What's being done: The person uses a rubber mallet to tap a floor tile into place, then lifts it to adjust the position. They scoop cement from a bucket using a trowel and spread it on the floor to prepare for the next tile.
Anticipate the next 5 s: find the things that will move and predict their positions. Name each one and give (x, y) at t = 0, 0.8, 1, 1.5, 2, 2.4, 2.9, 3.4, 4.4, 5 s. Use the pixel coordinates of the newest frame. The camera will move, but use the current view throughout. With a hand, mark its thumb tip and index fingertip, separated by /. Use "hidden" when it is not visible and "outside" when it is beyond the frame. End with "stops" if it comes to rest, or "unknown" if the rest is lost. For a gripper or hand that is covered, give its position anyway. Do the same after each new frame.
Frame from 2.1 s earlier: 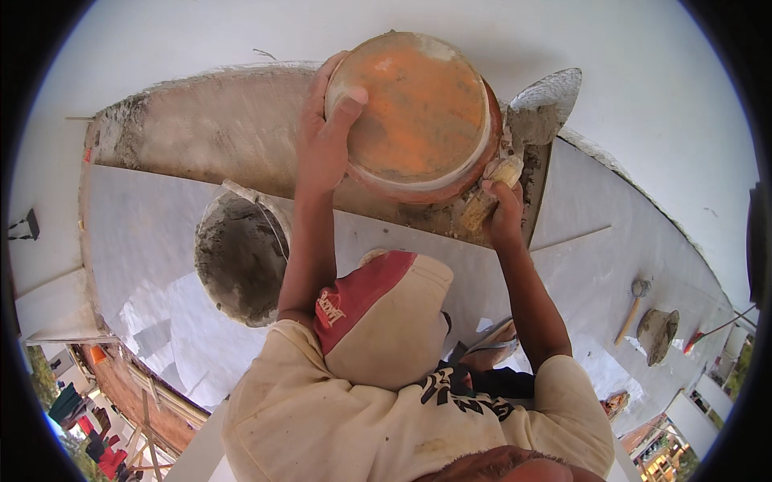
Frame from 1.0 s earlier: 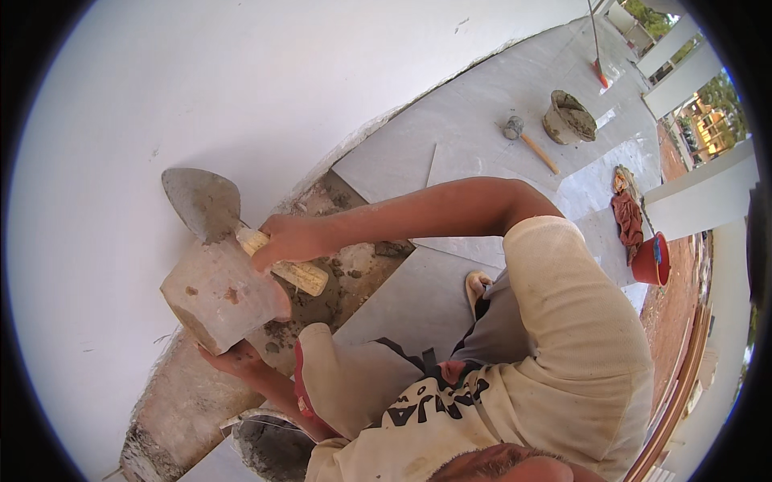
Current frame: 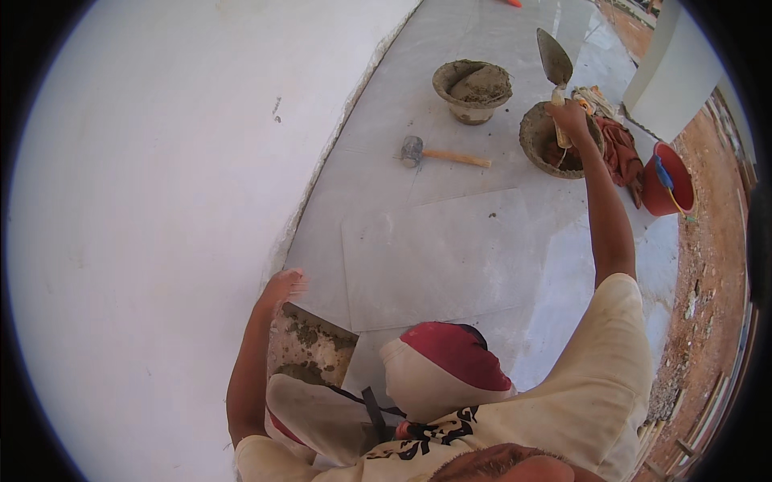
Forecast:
orange cement-stained bucket: (558, 140) (580, 149) stops
pale mortar bucket with wire handle: (472, 90) (472, 90) (471, 87) (470, 90) (480, 105) (486, 157) (321, 316) (278, 380) (299, 367) (273, 383)
wooden-handled trowel: (558, 82) (545, 192) (545, 193) stops
left hand: (299, 270)/(304, 273) (484, 121)/(471, 115) (497, 115)/(486, 101) (502, 99)/(492, 98) (482, 70)/(478, 80) (450, 102)/(452, 118) (243, 266)/(256, 293) (190, 409)/(204, 415) (262, 393)/(271, 400) (251, 420)/(258, 413)
right hand: (548, 108)/(558, 112) (542, 218)/(547, 216) (550, 209)/(554, 210) (562, 204)/(565, 209) (559, 201)/(563, 206) (562, 199)/(564, 203) (473, 231)/(463, 235) (285, 351)/(275, 369) (288, 336)/(307, 332) (237, 367)/(251, 353)

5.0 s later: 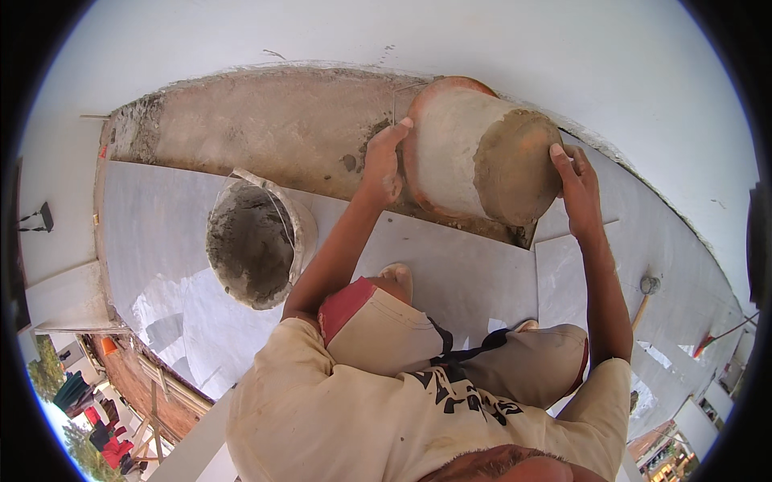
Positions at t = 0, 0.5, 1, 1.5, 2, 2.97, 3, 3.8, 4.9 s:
pale mortar bucket with wire handle: (480, 154) (385, 86) (355, 125) (342, 117) (334, 117) (567, 173) (577, 187) (629, 416) (615, 409)
left hand: (402, 120)/(412, 125) (279, 133)/(299, 118) (304, 161)/(314, 150) (289, 156)/(299, 146) (285, 157)/(298, 147) (591, 195)/(565, 188) (611, 225)/(595, 216) (646, 409)/(670, 408) (355, 222)/(338, 208)
right hand: (556, 143)/(551, 147) (365, 27)/(403, 2) (326, 75)/(350, 59) (307, 65)/(329, 61) (295, 69)/(316, 64) (648, 219)/(608, 190) (642, 237)/(606, 208) (617, 432)/(632, 420) (592, 360)/(589, 365)

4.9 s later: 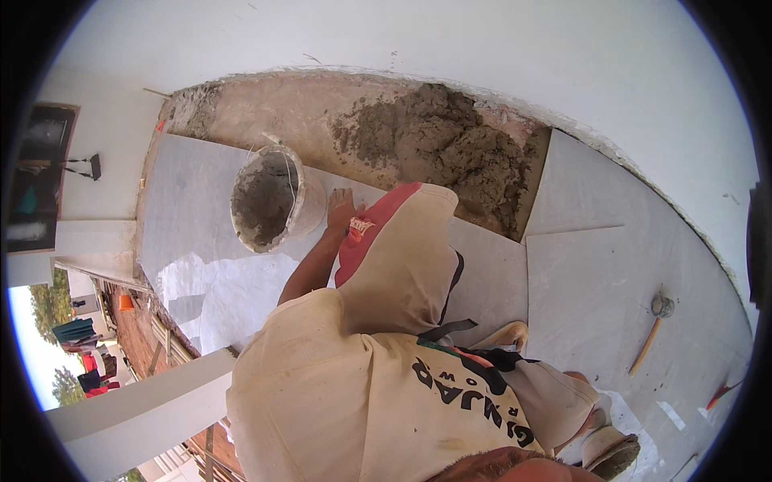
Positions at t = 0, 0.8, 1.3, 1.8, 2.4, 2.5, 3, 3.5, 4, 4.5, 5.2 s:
wooden-handled trowel: hidden (644, 194) (603, 191) (501, 169) (496, 198) (502, 198) (440, 190) (359, 191) (427, 223) (496, 208) (532, 166)
white cement bucket: (276, 199) (227, 208) (194, 226) stops
left hand: (363, 206)/(350, 192) (288, 214)/(280, 204) (261, 263)/(250, 277) (262, 258)/(247, 273) (266, 253)/(249, 264) (266, 253)/(251, 262) (272, 246)/(257, 248) (286, 240)/(281, 231) (279, 235)/(292, 231) (284, 186)/(275, 185) (275, 183)/(261, 185)
right hand: (592, 392)/(589, 398) (649, 220)/(645, 211) (607, 202)/(604, 199) (501, 200)/(504, 192) (500, 240)/(506, 242) (510, 244)/(515, 248) (442, 238)/(467, 234) (358, 258)/(374, 246) (393, 297)/(419, 281) (483, 250)/(508, 244) (519, 184)/(535, 191)

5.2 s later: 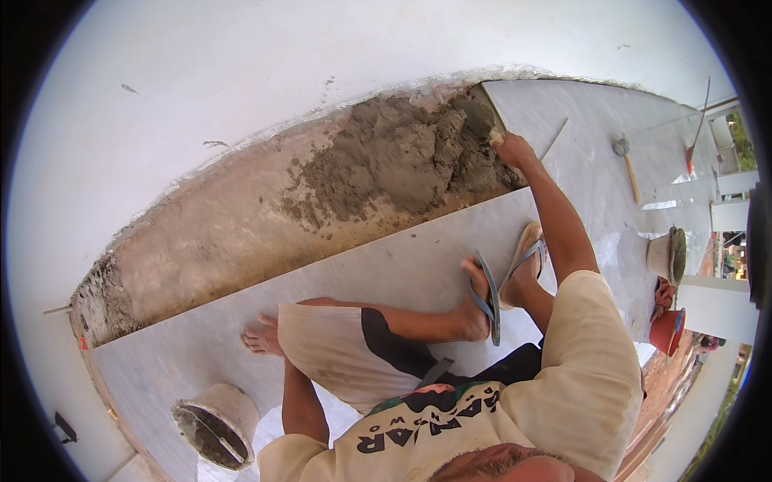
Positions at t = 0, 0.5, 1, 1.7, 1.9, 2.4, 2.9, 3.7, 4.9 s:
wooden-handled trowel: (487, 123) (493, 126) (459, 172) (438, 178) (413, 185) (466, 182) (489, 184) (466, 169) (395, 198)
right hand: (494, 143)/(505, 140) (503, 153)/(515, 149) (465, 194)/(472, 176) (448, 212)/(458, 192) (435, 225)/(447, 207) (474, 212)/(487, 207) (492, 210)/(506, 205) (472, 195)/(481, 181) (418, 227)/(422, 207)

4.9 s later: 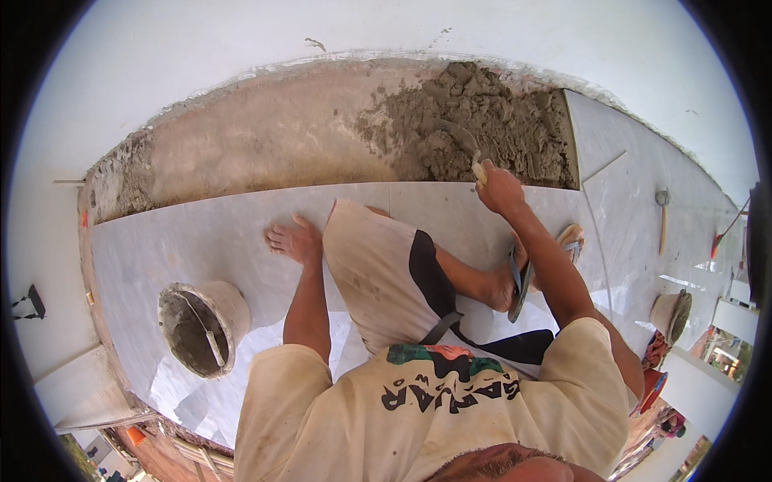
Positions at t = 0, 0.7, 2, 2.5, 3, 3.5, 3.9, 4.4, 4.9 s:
wooden-handled trowel: (468, 151) (434, 165) (521, 166) (561, 179) (561, 169) (546, 177) (519, 173) (497, 187) (549, 177)
right hand: (480, 183)/(489, 168) (451, 197)/(455, 182) (520, 187)/(529, 190) (560, 193)/(568, 197) (560, 191)/(571, 185) (546, 203)/(553, 190) (524, 203)/(530, 188) (515, 216)/(522, 200) (553, 206)/(561, 200)

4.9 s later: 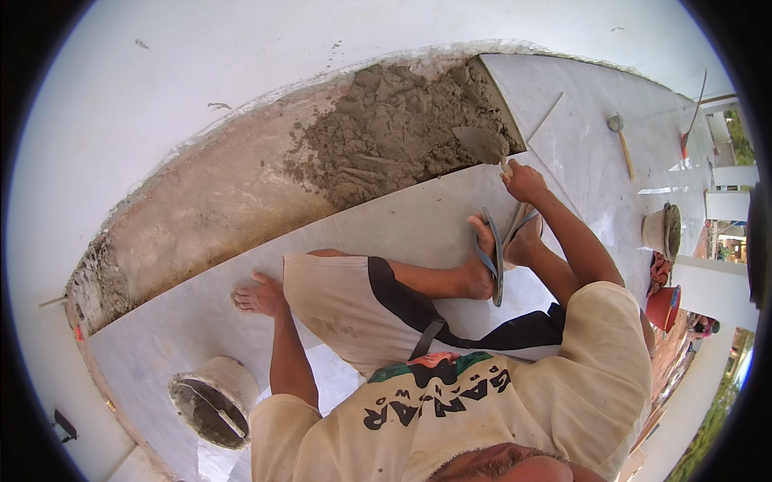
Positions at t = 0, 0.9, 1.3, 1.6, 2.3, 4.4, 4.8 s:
wooden-handled trowel: (491, 151) (485, 118) (452, 103) (457, 97) (472, 83) (380, 114) (364, 135)
right hand: (504, 177)/(511, 168) (494, 139)/(505, 138) (466, 121)/(476, 117) (467, 110)/(479, 108) (476, 95)/(489, 102) (383, 113)/(390, 127) (367, 133)/(363, 149)

